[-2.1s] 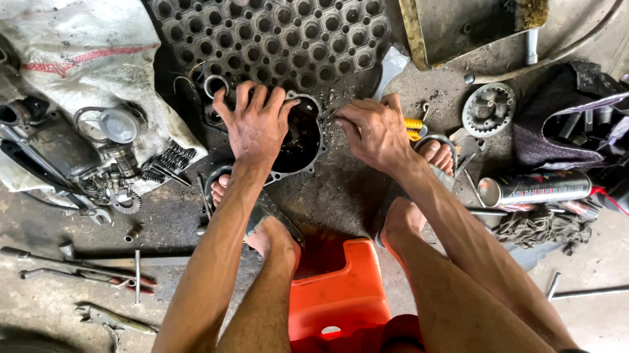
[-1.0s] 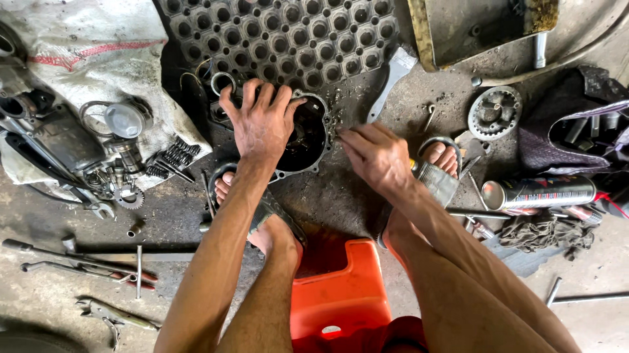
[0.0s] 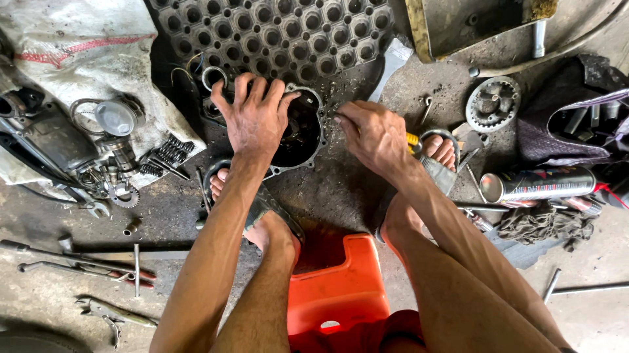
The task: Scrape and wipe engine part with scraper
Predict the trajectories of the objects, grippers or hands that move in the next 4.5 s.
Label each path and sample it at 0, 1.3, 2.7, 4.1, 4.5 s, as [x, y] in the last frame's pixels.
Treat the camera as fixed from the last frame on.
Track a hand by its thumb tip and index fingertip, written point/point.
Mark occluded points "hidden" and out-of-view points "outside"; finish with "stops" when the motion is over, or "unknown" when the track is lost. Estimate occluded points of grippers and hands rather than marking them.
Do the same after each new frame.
yellow utility knife: [409, 140] [407, 94] [410, 110] [408, 114] [408, 120]
right hand: [343, 117]/[340, 120] [340, 101]/[338, 109] [337, 108]/[340, 115] [339, 115]/[341, 117] [341, 118]/[343, 124]

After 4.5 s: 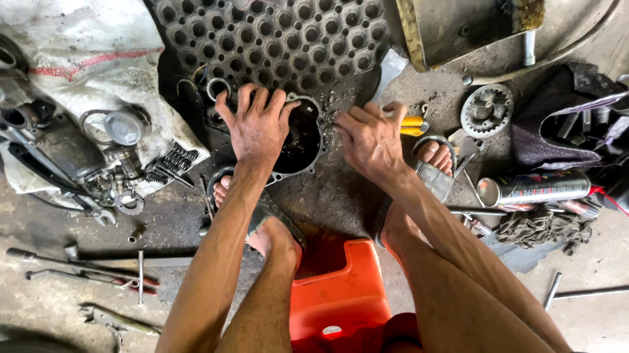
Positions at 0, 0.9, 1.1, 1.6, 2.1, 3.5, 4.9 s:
right hand: [341, 123]/[344, 129] [340, 121]/[340, 125] [340, 120]/[341, 124] [338, 126]/[339, 131] [337, 140]/[338, 140] [347, 152]/[330, 131] [350, 150]/[335, 126]

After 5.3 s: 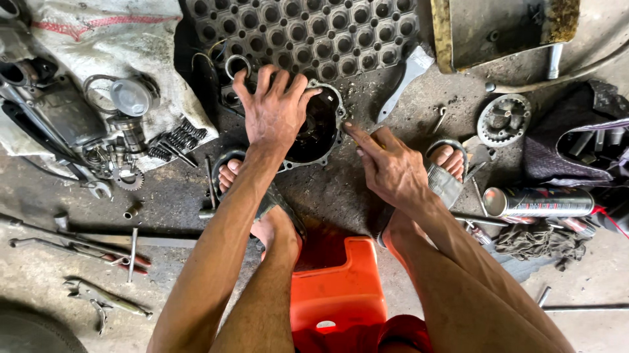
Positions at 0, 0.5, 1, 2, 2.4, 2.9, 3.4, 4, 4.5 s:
yellow utility knife: hidden hidden [356, 145] [372, 134] [364, 132] [379, 90] [392, 88] [431, 65] [431, 61]
right hand: [364, 149]/[350, 123] [363, 147]/[347, 125] [360, 151]/[348, 128] [377, 138]/[366, 111] [368, 137]/[356, 113] [351, 85]/[354, 94] [351, 96]/[358, 91] [352, 101]/[372, 102] [361, 98]/[385, 101]

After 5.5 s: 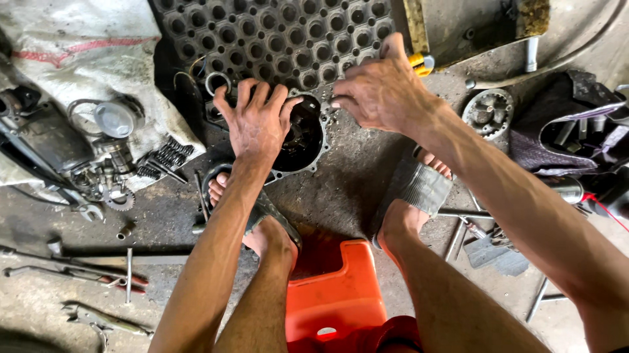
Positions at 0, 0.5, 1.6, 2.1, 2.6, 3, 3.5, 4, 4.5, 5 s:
round metal engine cover: [290, 131] [297, 127] [258, 134] [271, 99] [276, 100] [276, 101] [275, 100] [278, 102] stops
yellow utility knife: [416, 65] [434, 66] [363, 140] [322, 137] [321, 148] [326, 148] stops
left hand: [303, 96]/[283, 98] [305, 96]/[286, 96] [233, 117]/[221, 73] [266, 73]/[262, 33] [311, 100]/[278, 44] [328, 115]/[264, 49] [329, 114]/[265, 53] [319, 106]/[267, 53] [323, 103]/[269, 53] [324, 102]/[271, 54]
right hand: [348, 100]/[372, 102] [348, 112]/[364, 108] [341, 114]/[341, 135] [312, 138]/[315, 131] [320, 153]/[316, 146] [328, 150]/[331, 149] [330, 151]/[331, 150] [330, 151]/[332, 152] [334, 152]/[335, 154] [336, 146]/[337, 152]

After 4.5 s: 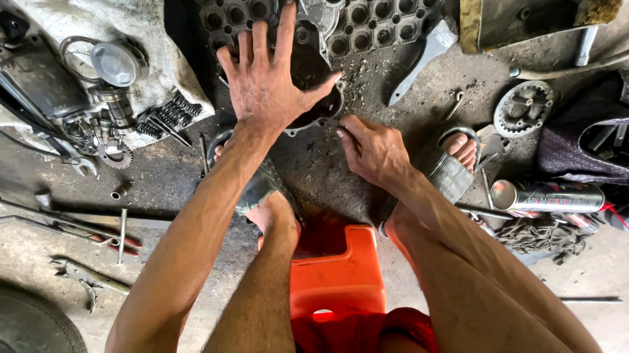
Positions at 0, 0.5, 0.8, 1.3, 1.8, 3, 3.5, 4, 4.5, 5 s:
left hand: [340, 75]/[287, 7] [341, 74]/[288, 9] [343, 73]/[289, 7] [303, 50]/outside [282, 49]/[249, 42] [277, 50]/[246, 53] [277, 55]/[250, 62] [276, 51]/[250, 59] stops
right hand: [347, 132]/[347, 135] [349, 125]/[350, 132] [342, 131]/[342, 131] [345, 131]/[347, 133] [345, 133]/[348, 135] [335, 138]/[336, 146] [330, 145]/[333, 147] [328, 145]/[334, 146] [331, 142]/[331, 147] [349, 133]/[348, 137]

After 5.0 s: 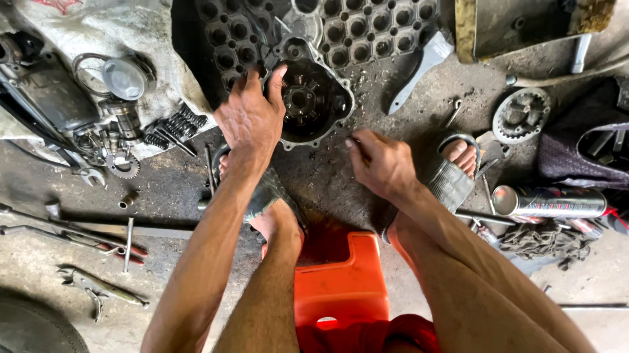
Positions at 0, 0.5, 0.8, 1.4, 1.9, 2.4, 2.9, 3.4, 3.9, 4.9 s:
left hand: [279, 66]/[256, 76] [315, 58]/[262, 49] [319, 54]/[262, 54] [320, 53]/[259, 53] [323, 53]/[264, 53] [320, 54]/[261, 52] [323, 53]/[263, 52] [324, 56]/[264, 49] [323, 56]/[263, 53] [322, 53]/[265, 46]
right hand: [353, 142]/[352, 146] [353, 75]/[361, 87] [349, 90]/[355, 93] [347, 92]/[354, 97] [354, 88]/[364, 93] [349, 87]/[359, 94] [354, 87]/[365, 92] [354, 89]/[365, 98] [350, 87]/[363, 92] [349, 91]/[361, 101]

